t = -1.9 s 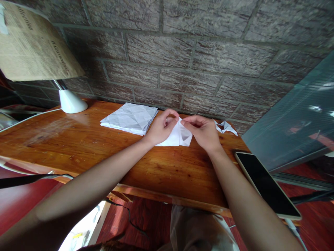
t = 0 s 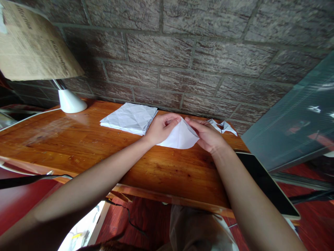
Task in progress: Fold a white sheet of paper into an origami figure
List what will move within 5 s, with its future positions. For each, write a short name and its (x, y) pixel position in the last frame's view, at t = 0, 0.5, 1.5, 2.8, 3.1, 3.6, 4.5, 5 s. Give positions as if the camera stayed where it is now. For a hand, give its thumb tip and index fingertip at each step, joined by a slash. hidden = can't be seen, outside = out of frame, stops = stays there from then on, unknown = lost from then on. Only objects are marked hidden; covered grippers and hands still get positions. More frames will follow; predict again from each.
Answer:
right hand: (185, 119)/(183, 121) (183, 123)/(181, 122) (183, 120)/(180, 124) (179, 128)/(180, 124) (181, 125)/(182, 122) (180, 126)/(179, 123) (180, 123)/(178, 125) (181, 123)/(179, 123)

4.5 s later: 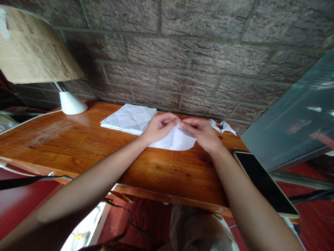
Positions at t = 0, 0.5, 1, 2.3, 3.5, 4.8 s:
white sheet of origami paper: (175, 139) (175, 139) (173, 135) (172, 130) (172, 128) (180, 130)
left hand: (181, 121)/(179, 123) (183, 121)/(182, 121) (178, 116)/(177, 118) (172, 113)/(173, 113) (170, 110)/(167, 114) (176, 112)/(175, 116)
right hand: (179, 124)/(177, 125) (179, 123)/(177, 124) (180, 120)/(177, 124) (181, 121)/(180, 117) (188, 126)/(177, 119) (185, 119)/(186, 112)

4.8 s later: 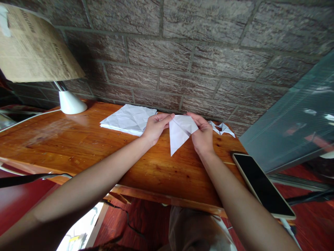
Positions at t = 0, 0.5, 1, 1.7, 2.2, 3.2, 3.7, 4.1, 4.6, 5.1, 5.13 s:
left hand: (177, 114)/(175, 117) (178, 115)/(176, 116) (179, 116)/(178, 117) (175, 112)/(173, 115) (175, 112)/(174, 113) (179, 116)/(178, 117) (178, 115)/(179, 118) (176, 115)/(176, 120) (179, 114)/(178, 118) (181, 119)/(182, 119) (181, 119)/(182, 119)
right hand: (186, 120)/(186, 113) (187, 120)/(186, 111) (188, 121)/(189, 112) (185, 122)/(186, 113) (189, 125)/(184, 114) (183, 121)/(184, 117) (181, 121)/(182, 118) (182, 122)/(181, 119) (181, 122)/(181, 119) (182, 121)/(184, 119) (182, 122)/(184, 119)

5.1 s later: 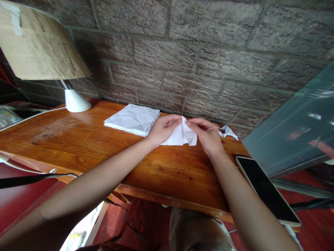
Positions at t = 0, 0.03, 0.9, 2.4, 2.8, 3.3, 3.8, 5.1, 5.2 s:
right hand: (186, 123)/(188, 121) (186, 123)/(188, 121) (184, 127)/(185, 124) (184, 126)/(183, 124) stops

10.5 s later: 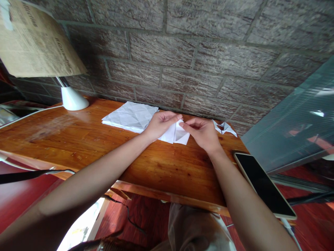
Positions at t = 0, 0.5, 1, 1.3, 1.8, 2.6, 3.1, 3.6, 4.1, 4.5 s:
left hand: (184, 117)/(182, 120) (184, 117)/(183, 120) (182, 116)/(182, 118) (182, 115)/(182, 117) (182, 114)/(182, 117) (182, 113)/(182, 116) (182, 114)/(182, 117) (180, 113)/(181, 116) (179, 112)/(180, 116) (176, 108)/(177, 113)
right hand: (180, 124)/(182, 127) (181, 123)/(184, 125) (186, 117)/(184, 124) (189, 119)/(185, 120) (187, 123)/(185, 122) (189, 124)/(185, 123) (184, 124)/(185, 124) (181, 123)/(186, 126) (181, 121)/(186, 124) (179, 121)/(183, 119)

